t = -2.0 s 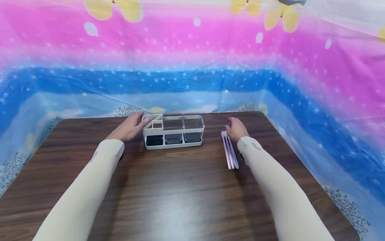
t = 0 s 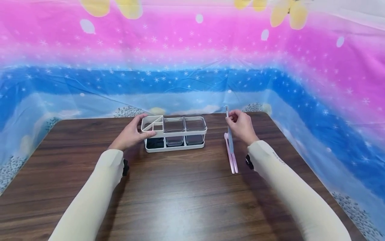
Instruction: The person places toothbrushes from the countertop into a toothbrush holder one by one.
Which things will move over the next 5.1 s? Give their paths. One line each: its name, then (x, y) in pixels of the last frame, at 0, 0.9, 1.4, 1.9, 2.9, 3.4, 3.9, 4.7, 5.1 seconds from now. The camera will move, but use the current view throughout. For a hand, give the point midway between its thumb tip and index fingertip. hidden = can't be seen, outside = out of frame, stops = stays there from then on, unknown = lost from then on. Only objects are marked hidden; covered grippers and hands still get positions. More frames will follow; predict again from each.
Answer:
pale blue toothbrush: (230, 131) (216, 111) (204, 111) (185, 111) (158, 119) (156, 123) (155, 130) stops
right hand: (223, 118) (213, 105) (205, 105) (186, 107) (156, 114) (152, 115) (150, 120) (155, 121) (165, 120)

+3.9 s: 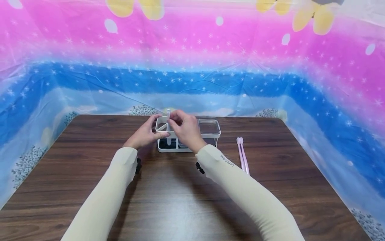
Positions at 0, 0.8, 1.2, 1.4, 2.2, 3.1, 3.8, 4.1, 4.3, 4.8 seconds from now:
pink toothbrush: (244, 155) (244, 155) (244, 155) (244, 155) (244, 155) (244, 155) (244, 155) (253, 161) (254, 161) (257, 161)
right hand: (166, 120) (170, 122) (180, 120) (184, 120) (209, 120) (235, 130) (238, 145) (238, 147) (238, 147) (242, 149)

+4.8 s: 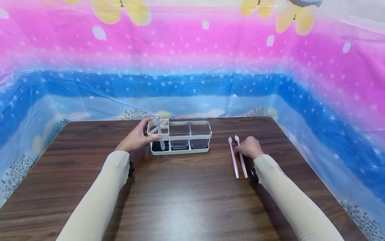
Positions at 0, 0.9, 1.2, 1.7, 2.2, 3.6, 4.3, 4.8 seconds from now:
pink toothbrush: (241, 157) (240, 127) (232, 118) (219, 114) (199, 116) (166, 124) (164, 133) (164, 132)
right hand: (233, 148) (235, 120) (227, 113) (217, 110) (198, 114) (164, 120) (161, 127) (170, 124)

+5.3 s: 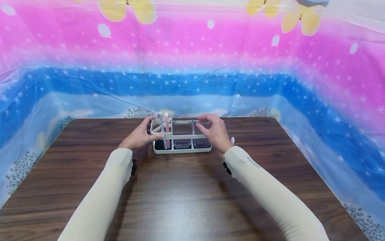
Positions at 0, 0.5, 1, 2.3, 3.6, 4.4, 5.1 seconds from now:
pink toothbrush: (233, 141) (233, 141) (233, 141) (237, 158) (238, 120) (224, 119) (186, 115)
right hand: (193, 122) (205, 123) (217, 127) (229, 147) (231, 117) (222, 115) (186, 112)

